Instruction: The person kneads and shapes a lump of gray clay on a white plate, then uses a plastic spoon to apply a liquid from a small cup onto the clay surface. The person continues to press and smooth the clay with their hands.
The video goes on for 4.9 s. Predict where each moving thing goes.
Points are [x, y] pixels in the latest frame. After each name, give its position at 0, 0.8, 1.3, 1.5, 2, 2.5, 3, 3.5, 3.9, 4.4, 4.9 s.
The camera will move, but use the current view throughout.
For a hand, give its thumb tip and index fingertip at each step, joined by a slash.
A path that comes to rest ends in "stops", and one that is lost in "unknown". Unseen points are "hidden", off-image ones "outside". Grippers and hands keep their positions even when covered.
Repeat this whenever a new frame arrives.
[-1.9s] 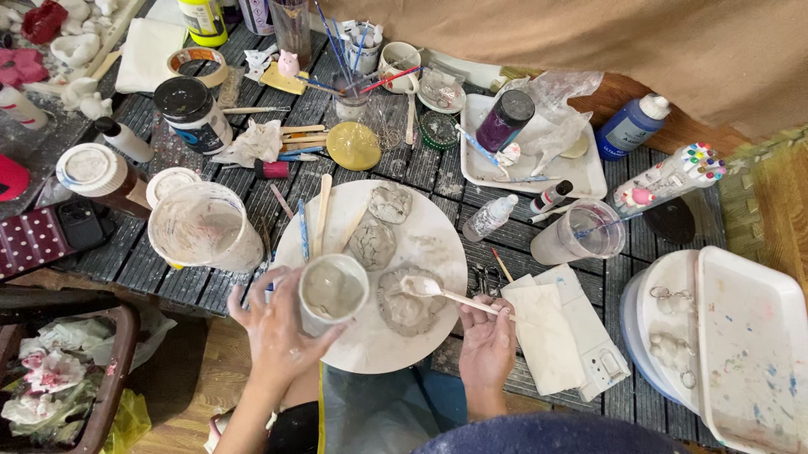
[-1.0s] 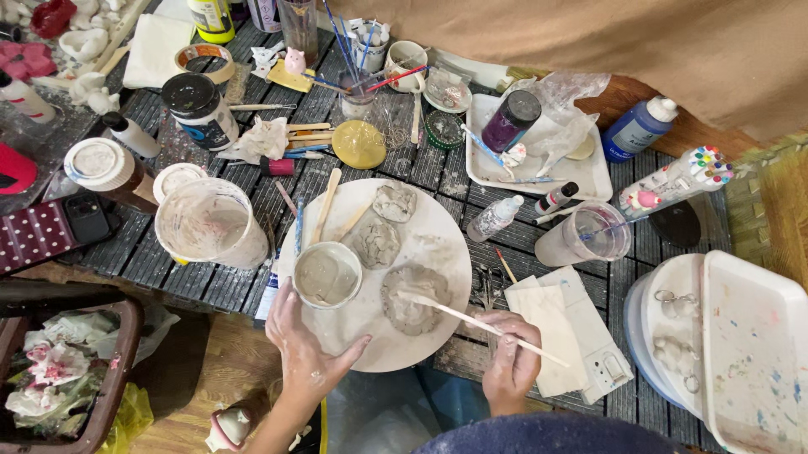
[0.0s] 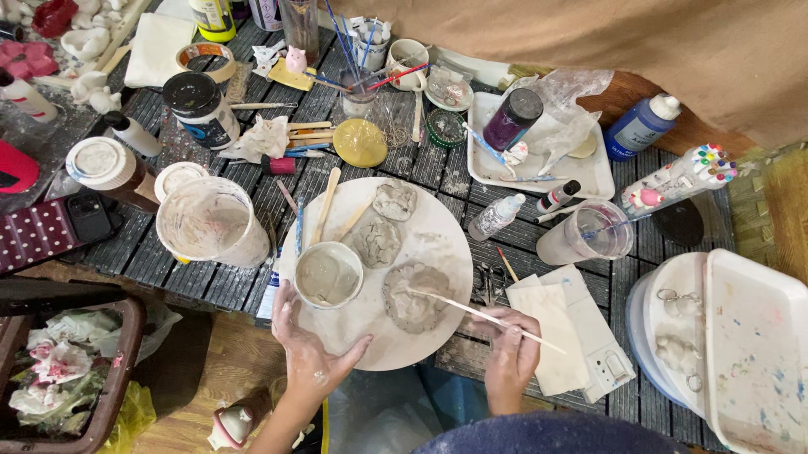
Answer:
white plastic spoon: [477, 314] [486, 314] [494, 310] [428, 282] [383, 242] stops
large lump of gray clay: [415, 298] [415, 298] [415, 298] [415, 298] [413, 299] [405, 305] [403, 307] [404, 317] [398, 323] [408, 314] [406, 323]
left hand: [369, 337]/[287, 302] [369, 335]/[286, 300] [368, 335]/[286, 300] [368, 337]/[286, 302] [391, 359]/[379, 337] [403, 339]/[372, 310] [402, 337]/[370, 312] [405, 341]/[385, 295] [399, 343]/[392, 314] [401, 344]/[381, 313] [407, 339]/[377, 290]
right hand: [512, 325]/[501, 320] [524, 324]/[513, 317] [542, 323]/[531, 312] [455, 282]/[444, 267] [436, 277]/[434, 265] [415, 288]/[417, 273] [431, 309]/[419, 287] [429, 320]/[415, 304] [414, 335]/[406, 318] [434, 329]/[435, 303] [422, 342]/[433, 318]

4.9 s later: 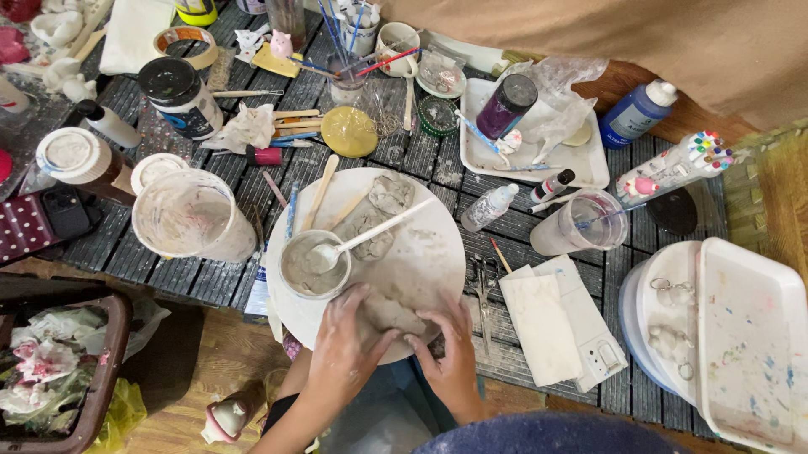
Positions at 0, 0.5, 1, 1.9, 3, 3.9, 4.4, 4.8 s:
large lump of gray clay: [394, 317] [404, 321] [407, 320] [408, 323] [407, 323] [414, 317] [412, 317] [405, 313]
left hand: [395, 334]/[363, 284] [402, 337]/[374, 280] [406, 335]/[369, 274] [405, 329]/[383, 294] [407, 341]/[393, 300] [411, 338]/[403, 296] [412, 337]/[399, 295] [412, 333]/[392, 290]
right hand: [411, 335]/[422, 311] [438, 333]/[437, 325] [441, 325]/[441, 324] [443, 334]/[425, 320] [428, 341]/[424, 324] [424, 333]/[424, 323] [424, 334]/[430, 335] [417, 343]/[426, 322]

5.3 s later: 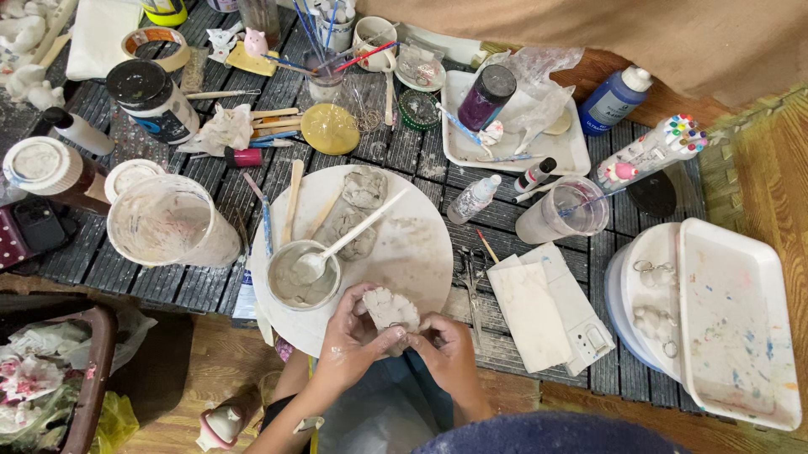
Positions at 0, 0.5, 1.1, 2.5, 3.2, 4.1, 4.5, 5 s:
large lump of gray clay: [390, 311] [398, 266] [275, 249] [236, 261] [251, 276] [339, 331] [358, 313] [309, 294]
small piece of gray clay: hidden hidden hidden hidden hidden [412, 255] [432, 273] [395, 302]
left hand: [399, 331]/[379, 286] [397, 299]/[381, 251] [294, 275]/[255, 215] [260, 274]/[221, 230] [265, 289]/[216, 260] [355, 341]/[335, 298] [369, 319]/[350, 280] [392, 325]/[383, 292]
right hand: [407, 334]/[415, 337] [412, 303]/[415, 290] [317, 275]/[324, 244] [291, 282]/[297, 241] [312, 268]/[337, 225] [407, 266]/[417, 240] [430, 286]/[435, 264] [420, 308]/[415, 289]

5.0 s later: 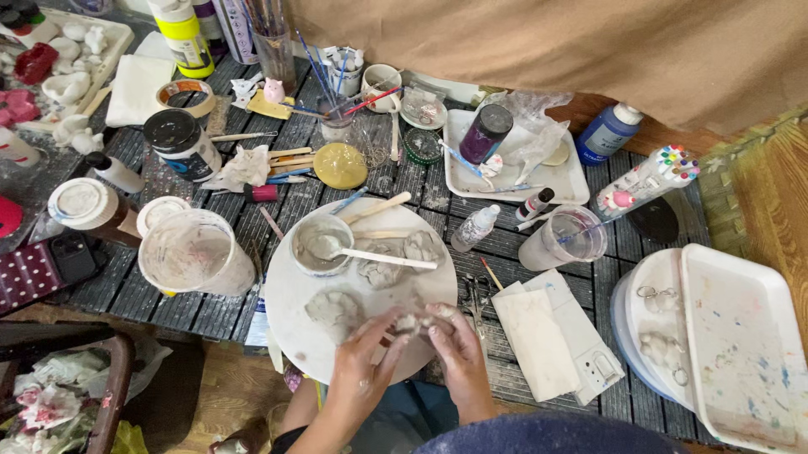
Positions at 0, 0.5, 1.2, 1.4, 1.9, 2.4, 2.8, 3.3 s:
small piece of gray clay: [410, 323] [410, 320] [404, 315] [400, 310] [415, 307] [412, 316] [413, 319] [408, 299]
left hand: [407, 344]/[399, 312] [406, 329]/[407, 320] [399, 320]/[402, 311] [387, 316]/[390, 299] [400, 328]/[409, 305] [409, 329]/[407, 308] stops
right hand: [434, 329]/[429, 311] [412, 338]/[419, 314] [416, 317]/[418, 304] [409, 319]/[411, 299] [406, 321]/[416, 295] [421, 315]/[414, 306] [414, 320]/[412, 305] [425, 326]/[415, 298]

